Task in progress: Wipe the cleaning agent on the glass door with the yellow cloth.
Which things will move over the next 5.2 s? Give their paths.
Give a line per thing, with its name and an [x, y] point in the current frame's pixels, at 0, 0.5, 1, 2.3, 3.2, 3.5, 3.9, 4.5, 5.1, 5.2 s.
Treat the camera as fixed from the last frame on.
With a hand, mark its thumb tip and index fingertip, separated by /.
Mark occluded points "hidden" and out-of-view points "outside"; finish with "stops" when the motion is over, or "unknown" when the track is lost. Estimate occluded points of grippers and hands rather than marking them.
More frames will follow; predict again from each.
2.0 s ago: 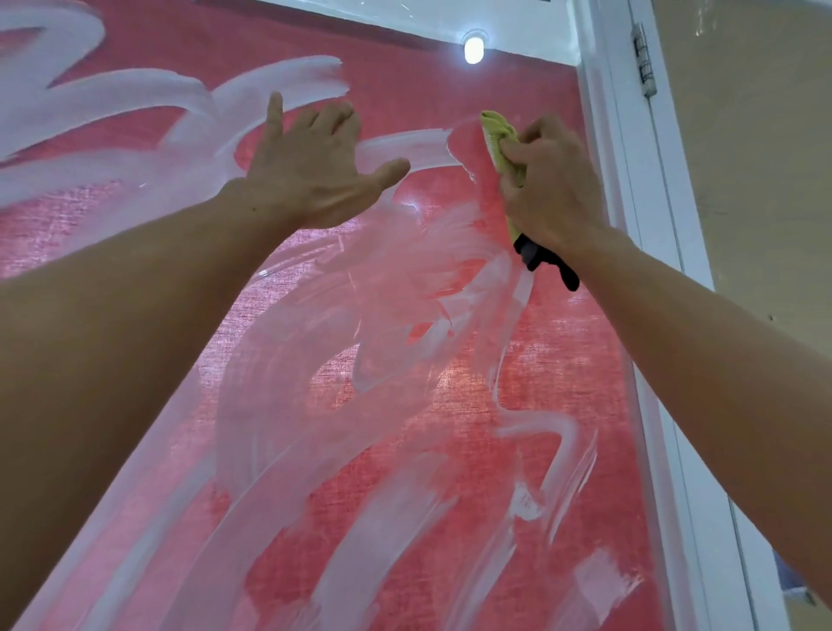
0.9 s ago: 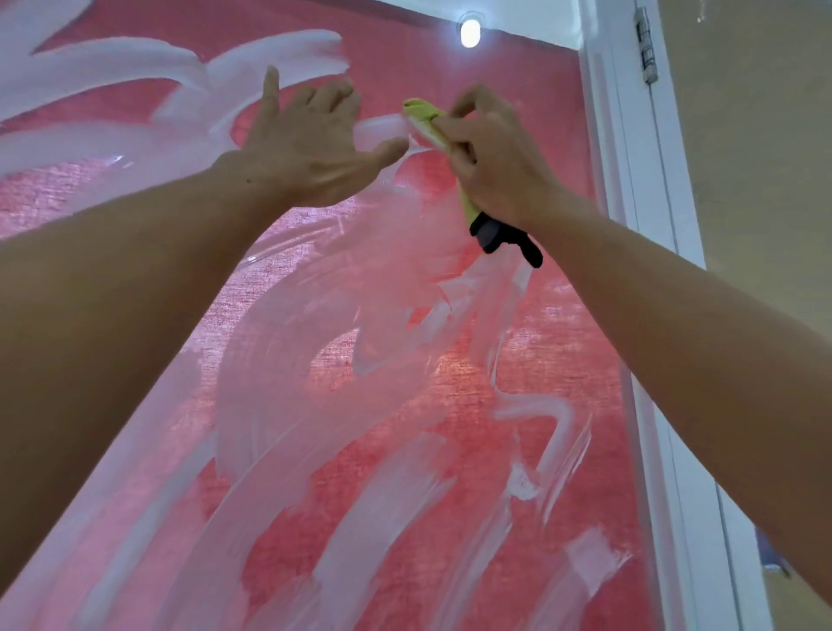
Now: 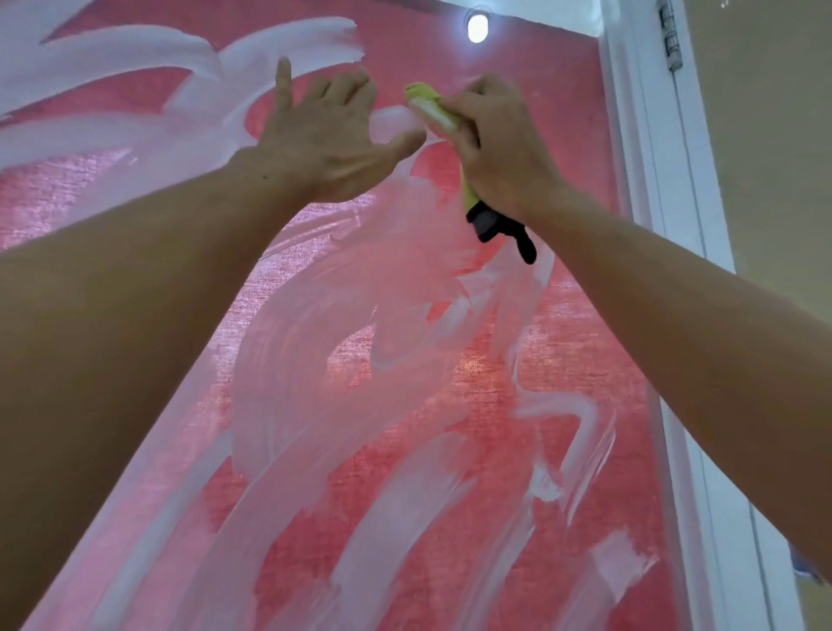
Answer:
yellow cloth with black trim: [462, 156] [464, 176] [450, 168] [466, 173] [393, 196] [440, 173] [404, 185] [409, 219] [380, 263] [387, 259]
left hand: [418, 133]/[365, 77] [400, 121]/[344, 91] [323, 166]/[286, 116] [326, 178]/[288, 124] [332, 181]/[286, 121] [333, 199]/[290, 121] [309, 177]/[286, 121] [309, 178]/[285, 127] stops
right hand: [446, 114]/[438, 132] [453, 134]/[446, 160] [445, 121]/[437, 134] [448, 124]/[438, 148] [365, 156]/[359, 174] [428, 116]/[414, 133] [405, 148]/[385, 143] [429, 199]/[403, 180] [384, 234]/[365, 225] [387, 227]/[377, 224]

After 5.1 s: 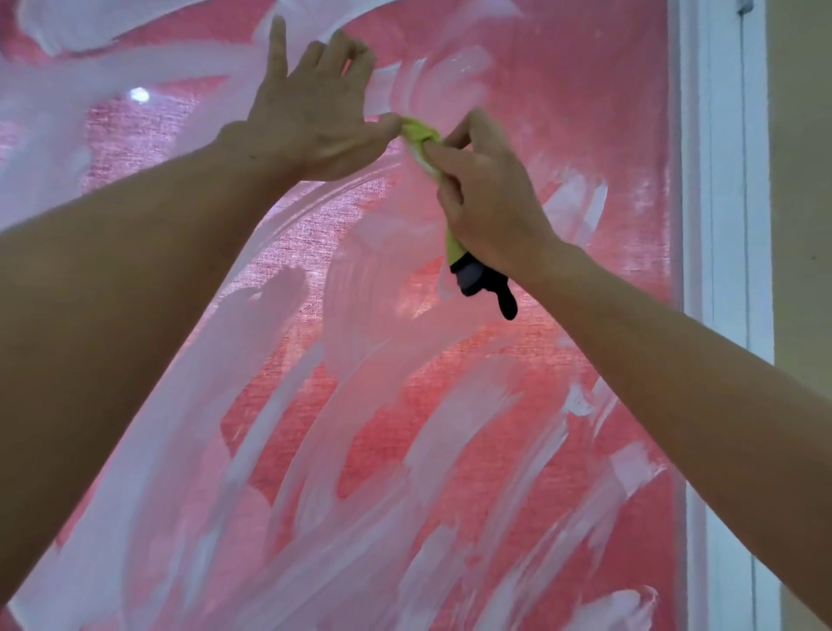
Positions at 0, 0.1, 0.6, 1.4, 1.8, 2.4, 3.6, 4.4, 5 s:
yellow cloth with black trim: [449, 202] [455, 198] [432, 172] [464, 127] [430, 139] [410, 144] [385, 221] [390, 189] [388, 184]
left hand: [395, 118]/[361, 63] [395, 116]/[360, 64] [392, 114]/[362, 63] [386, 115]/[363, 58] [379, 113]/[362, 59] [362, 107]/[344, 14] [375, 49]/[355, 29] [393, 216]/[372, 195] [349, 158]/[376, 189]
right hand: [457, 173]/[437, 164] [460, 166]/[447, 164] [419, 129]/[413, 136] [458, 80]/[444, 86] [425, 89]/[417, 101] [405, 85]/[390, 91] [392, 174]/[371, 165] [397, 163]/[386, 171] [429, 154]/[410, 172]

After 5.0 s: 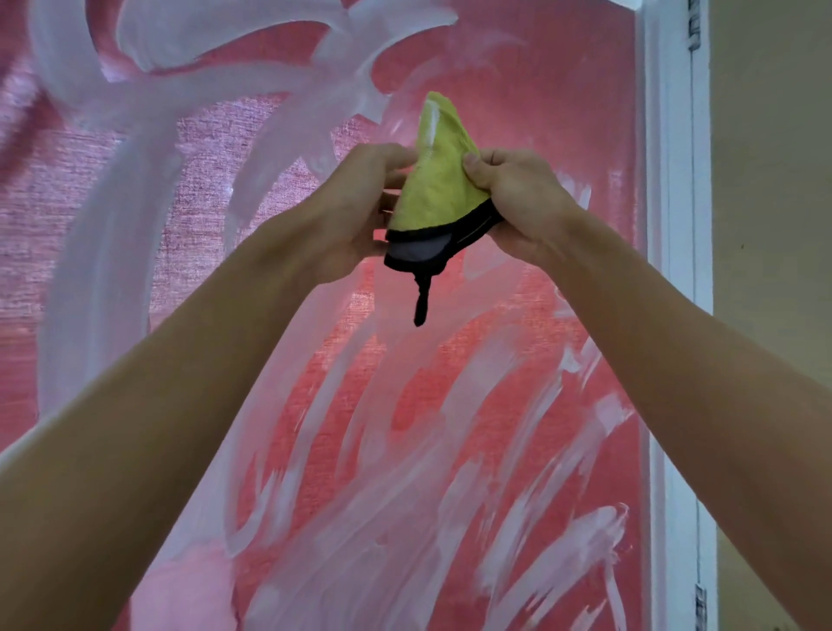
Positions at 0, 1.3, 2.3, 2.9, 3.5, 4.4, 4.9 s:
yellow cloth with black trim: [438, 189] [461, 199] [514, 101] [514, 86] [488, 106] [511, 132] [499, 110]
left hand: [415, 170]/[434, 194] [437, 182]/[442, 188] [386, 111]/[375, 102] [359, 102]/[341, 85] [354, 114]/[336, 100] [337, 113]/[322, 98] [338, 100]/[322, 87]
right hand: [465, 165]/[453, 179] [469, 153]/[455, 173] [526, 50]/[519, 74] [517, 43]/[518, 58] [462, 53]/[473, 80] [494, 87]/[494, 95] [528, 61]/[530, 66]

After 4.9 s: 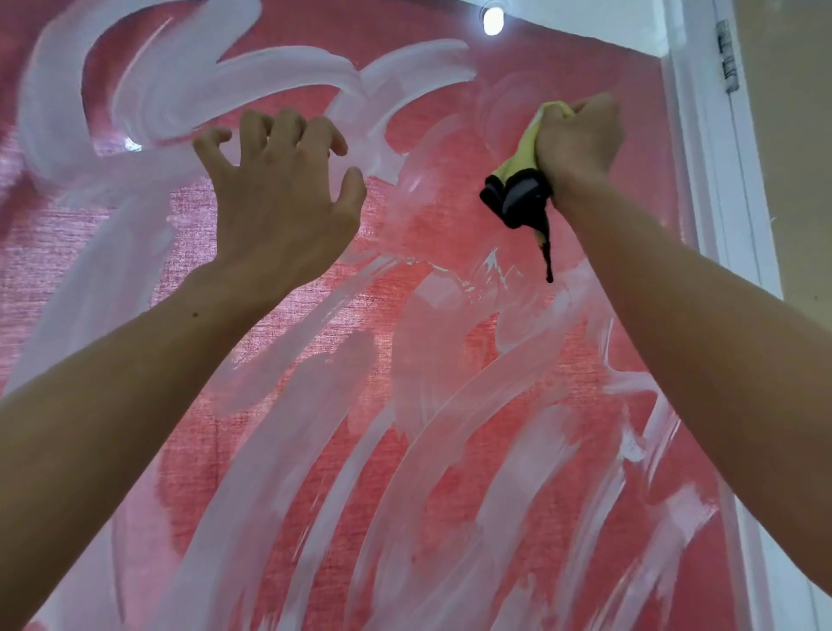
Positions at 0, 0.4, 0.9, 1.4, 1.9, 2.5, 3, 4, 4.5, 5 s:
yellow cloth with black trim: [525, 163] [512, 138] [506, 103] [498, 102] [504, 87] [474, 142] [427, 150] [428, 171] [465, 155] [496, 111]
left hand: [348, 162]/[330, 150] [346, 168]/[332, 157] [344, 169]/[330, 159] [361, 174]/[349, 163] [341, 172]/[326, 160] [334, 190]/[321, 165] [331, 187]/[320, 161] stops
right hand: [556, 111]/[557, 117] [499, 149]/[550, 92] [514, 106]/[519, 73] [509, 122]/[516, 58] [514, 103]/[527, 44] [482, 167]/[488, 98] [434, 162]/[438, 99] [442, 192]/[451, 119] [470, 173]/[480, 122] [481, 86]/[480, 95]

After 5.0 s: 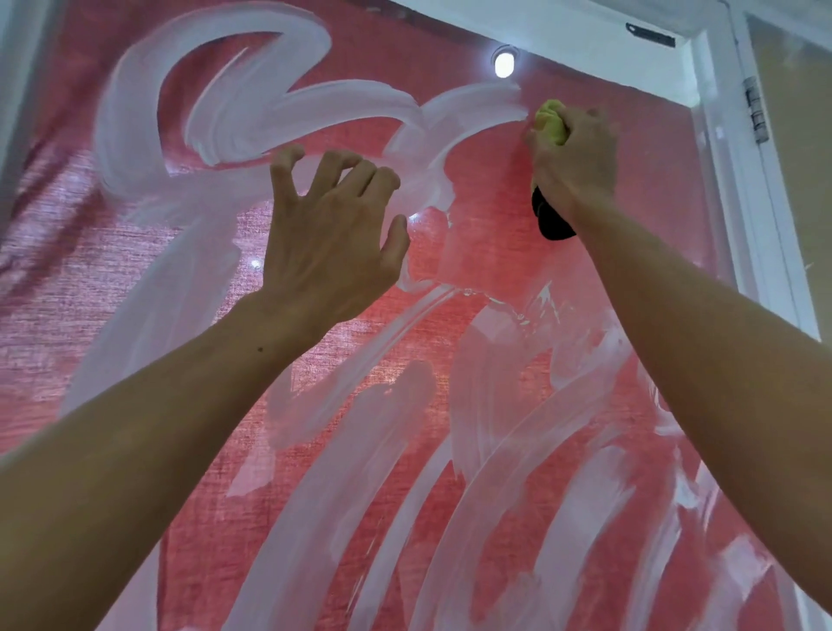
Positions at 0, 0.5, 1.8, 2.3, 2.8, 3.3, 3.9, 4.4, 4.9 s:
yellow cloth with black trim: [549, 150] [542, 151] [514, 136] [524, 127] [513, 133] [470, 151] [475, 144] [453, 149] [461, 154]
left hand: [395, 212]/[381, 193] [392, 212]/[380, 194] [387, 221]/[376, 204] [388, 223]/[379, 209] [387, 220]/[379, 211] [389, 219]/[380, 212] [400, 207]/[388, 190] [294, 135]/[280, 155] [258, 163]/[229, 109]
right hand: [537, 125]/[531, 134] [552, 141]/[527, 146] [526, 98]/[520, 107] [539, 103]/[529, 109] [525, 121]/[508, 121] [479, 137]/[460, 137] [486, 136]/[469, 135] [465, 139]/[446, 127] [469, 146]/[452, 134]

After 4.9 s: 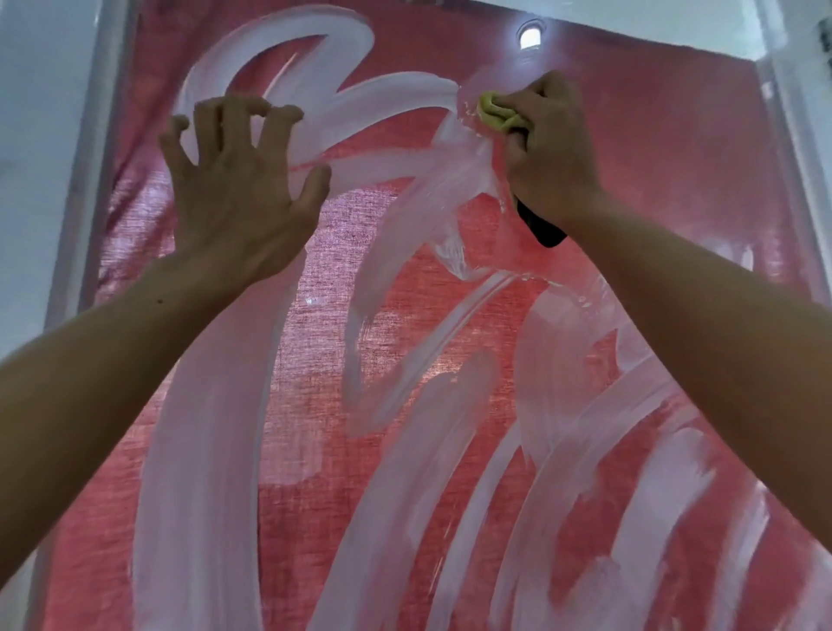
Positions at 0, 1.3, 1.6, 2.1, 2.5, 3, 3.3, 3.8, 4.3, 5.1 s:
yellow cloth with black trim: [510, 137] [456, 102] [475, 103] [452, 106] [400, 128] [369, 132] [383, 100] [367, 107] [351, 113] [345, 146]
left hand: [319, 165]/[287, 115] [293, 136]/[238, 96] [293, 141]/[238, 95] [293, 140]/[239, 97] [291, 145]/[241, 102] [285, 148]/[242, 103] [284, 148]/[242, 98] [283, 150]/[240, 105] [284, 154]/[242, 104] [236, 151]/[231, 111]
right hand: [519, 128]/[499, 117] [458, 87]/[446, 107] [480, 82]/[474, 107] [457, 88]/[445, 100] [409, 110]/[391, 118] [382, 119]/[363, 123] [389, 81]/[395, 104] [371, 86]/[372, 111] [344, 89]/[347, 112] [349, 124]/[342, 142]

